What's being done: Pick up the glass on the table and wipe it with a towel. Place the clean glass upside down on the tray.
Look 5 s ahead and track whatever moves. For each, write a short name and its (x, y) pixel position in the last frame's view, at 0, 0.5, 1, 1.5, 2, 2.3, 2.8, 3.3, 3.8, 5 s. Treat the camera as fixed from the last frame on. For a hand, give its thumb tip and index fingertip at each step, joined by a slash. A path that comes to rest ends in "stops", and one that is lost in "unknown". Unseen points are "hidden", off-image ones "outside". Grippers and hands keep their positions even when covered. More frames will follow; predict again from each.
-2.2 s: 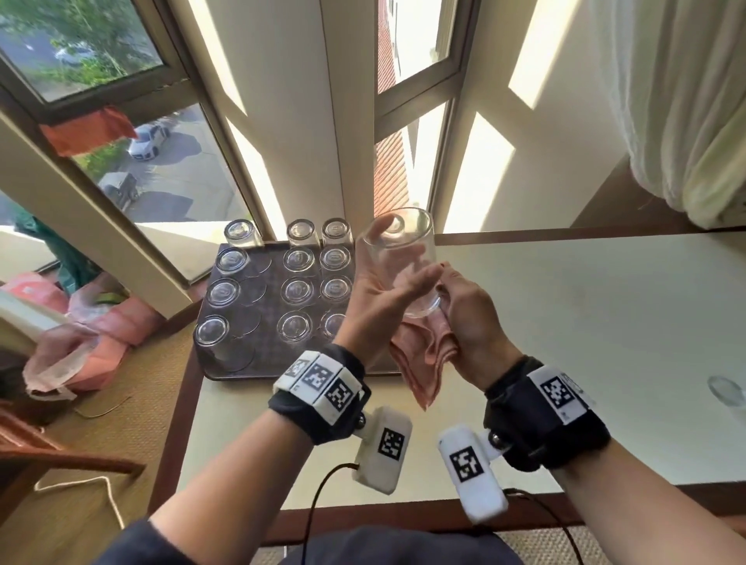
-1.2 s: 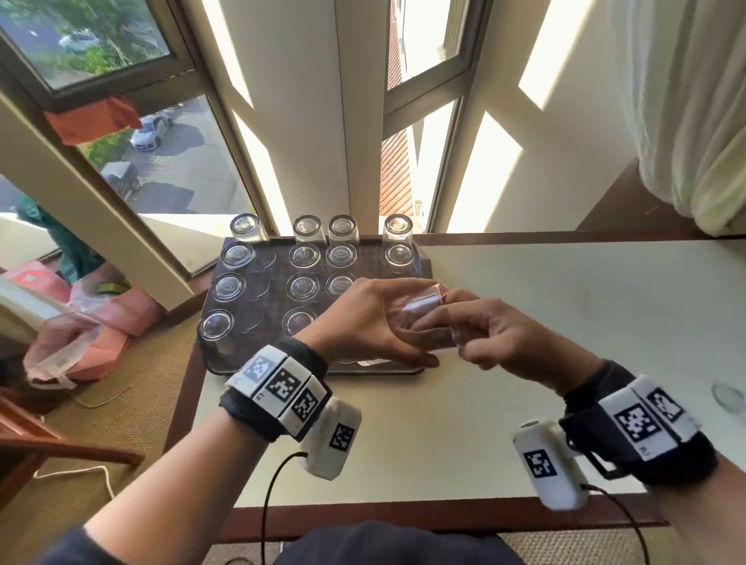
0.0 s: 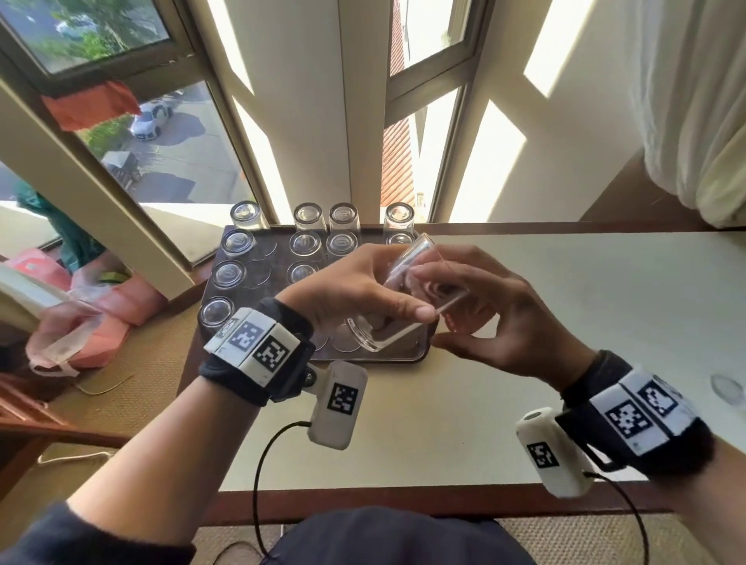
clear drinking glass: (400, 297) (415, 278) (423, 259) (416, 261) (413, 256) (412, 254) (415, 250) (418, 263) (428, 268) hidden
pink towel: (429, 289) (431, 278) (435, 260) (428, 263) (423, 260) (415, 256) (417, 254) (415, 265) (432, 273) hidden
left hand: (436, 307)/(437, 277) (418, 290)/(431, 277) (426, 289)/(420, 241) (411, 281)/(410, 253) (411, 289)/(400, 243) (416, 280)/(404, 231) (411, 282)/(402, 238) (424, 290)/(408, 237) (430, 291)/(417, 234) unknown
right hand: (430, 333)/(418, 275) (444, 293)/(432, 274) (454, 288)/(446, 238) (440, 288)/(429, 247) (430, 284)/(422, 246) (442, 269)/(430, 235) (434, 273)/(424, 243) (442, 282)/(425, 262) (465, 272)/(436, 261) unknown

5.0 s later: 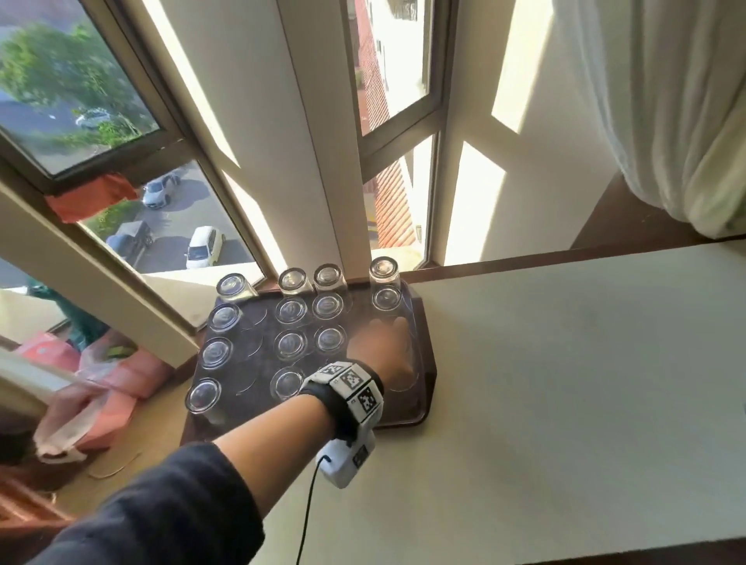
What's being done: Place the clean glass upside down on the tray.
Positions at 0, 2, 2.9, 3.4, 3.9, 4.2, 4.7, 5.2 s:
pink towel: hidden hidden (425, 399) (426, 383) (434, 388) (438, 383) (438, 372) (438, 384)
clear drinking glass: hidden hidden (394, 353) (391, 360) (404, 353) (407, 352) (400, 361) (401, 370)

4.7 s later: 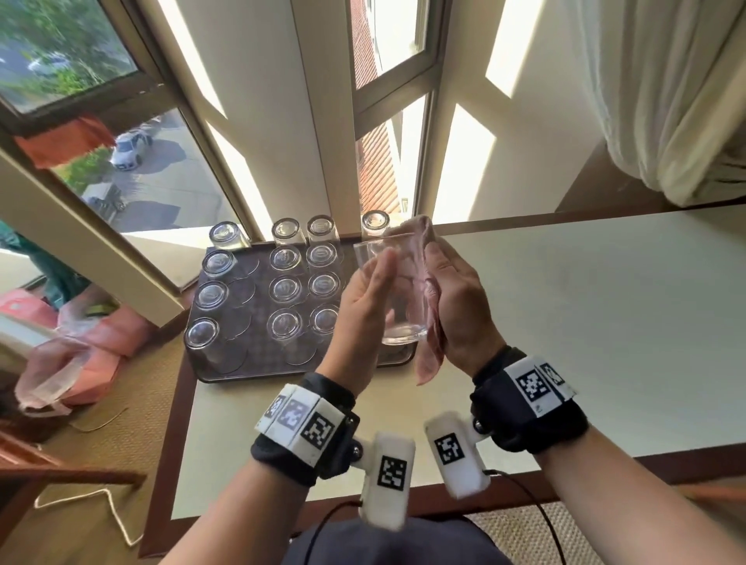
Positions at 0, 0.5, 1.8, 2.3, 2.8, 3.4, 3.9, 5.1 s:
pink towel: (429, 303) (429, 313) (408, 328) (415, 351) (437, 357) (451, 311) (423, 310) (407, 283)
clear drinking glass: (395, 290) (396, 299) (377, 302) (375, 294) (399, 284) (394, 318) (390, 327) (403, 276)
left hand: (399, 259)/(419, 272) (414, 268)/(419, 276) (377, 275)/(396, 285) (383, 261)/(394, 273) (431, 305)/(398, 256) (418, 338)/(409, 284) (412, 351)/(413, 294) (404, 310)/(391, 245)
right hand: (431, 244)/(404, 233) (435, 253)/(403, 246) (416, 273)/(384, 264) (412, 281)/(370, 288) (422, 288)/(396, 298) (427, 288)/(409, 279) (442, 317)/(434, 283) (434, 281)/(411, 273)

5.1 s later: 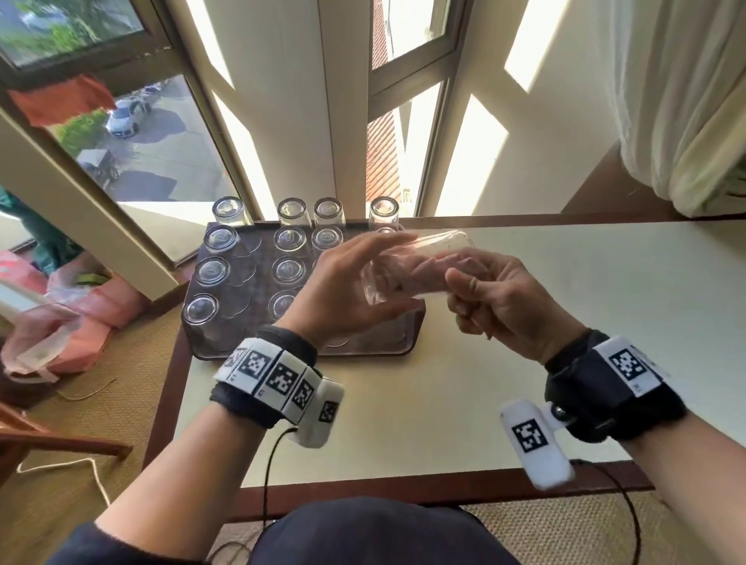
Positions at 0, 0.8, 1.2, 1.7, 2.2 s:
pink towel: (422, 273) (390, 273) (390, 271) (387, 268) (394, 269)
clear drinking glass: (417, 266) (386, 262) (381, 263) (387, 262) (398, 260)
left hand: (416, 300)/(407, 233) (385, 295)/(374, 239) (387, 288)/(372, 252) (391, 286)/(365, 239) (397, 292)/(376, 229)
right hand: (453, 273)/(426, 263) (407, 279)/(396, 264) (405, 287)/(391, 264) (410, 272)/(393, 266) (426, 259)/(402, 260)

